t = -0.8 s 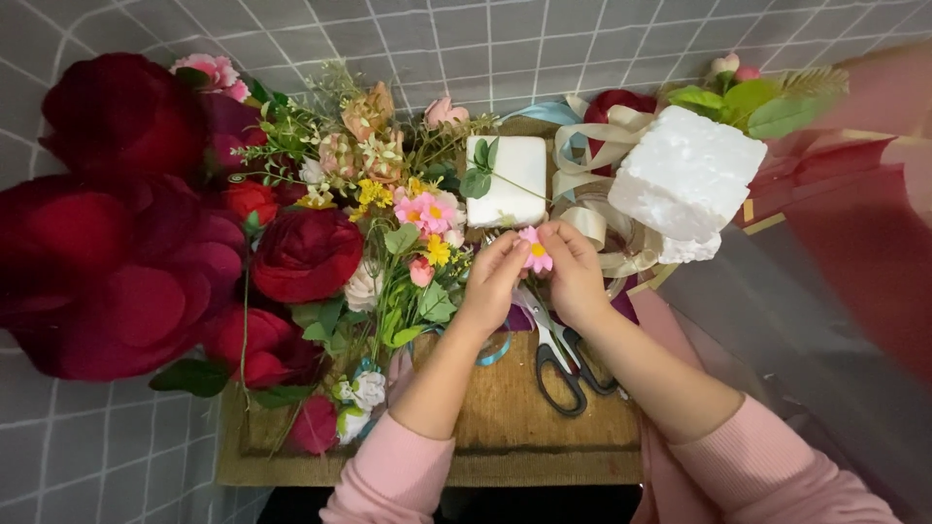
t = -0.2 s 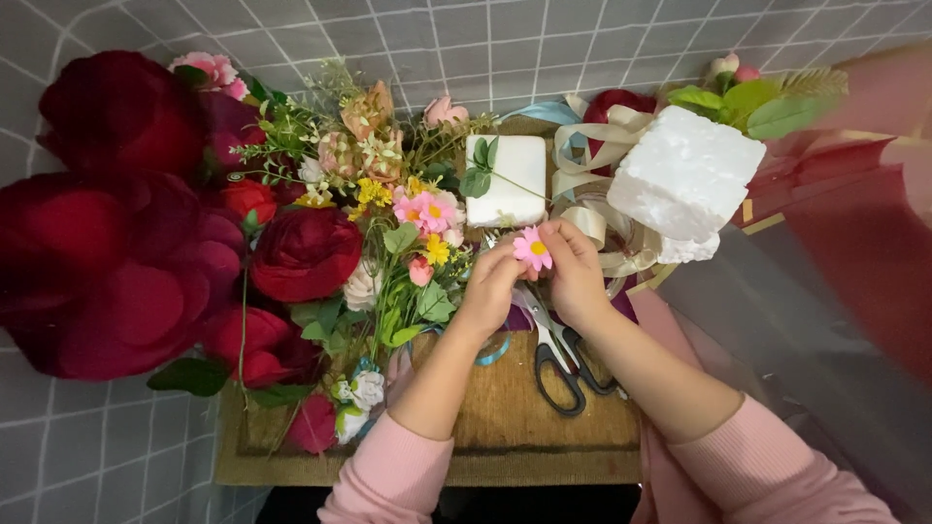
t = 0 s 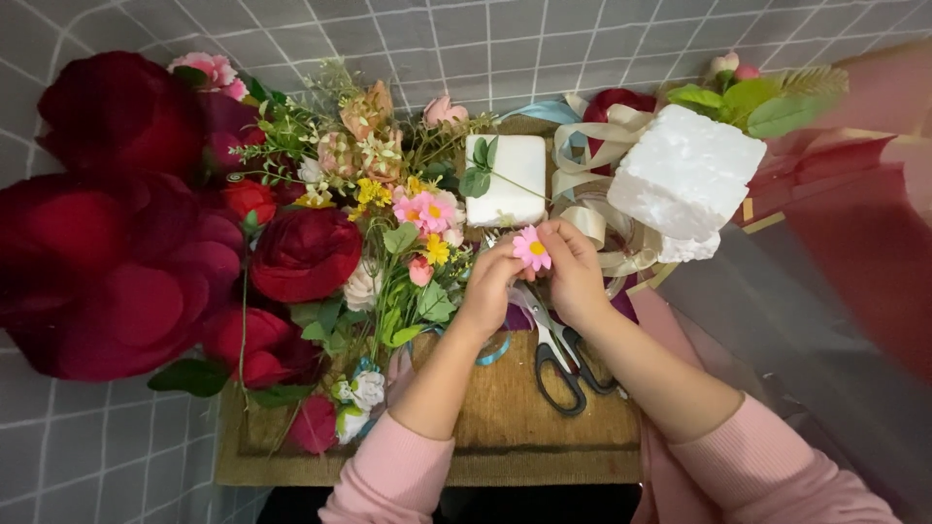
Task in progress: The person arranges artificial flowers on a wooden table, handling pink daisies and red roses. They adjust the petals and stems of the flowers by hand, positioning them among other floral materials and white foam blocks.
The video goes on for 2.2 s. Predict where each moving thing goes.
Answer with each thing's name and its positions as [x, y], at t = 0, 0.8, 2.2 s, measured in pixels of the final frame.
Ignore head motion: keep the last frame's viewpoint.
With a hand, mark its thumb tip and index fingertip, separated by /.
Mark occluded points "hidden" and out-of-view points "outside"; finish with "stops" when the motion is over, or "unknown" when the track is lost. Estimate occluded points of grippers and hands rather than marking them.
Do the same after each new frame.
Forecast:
left hand: [525, 260]/[535, 280] [533, 244]/[539, 274] [540, 268]/[545, 260]

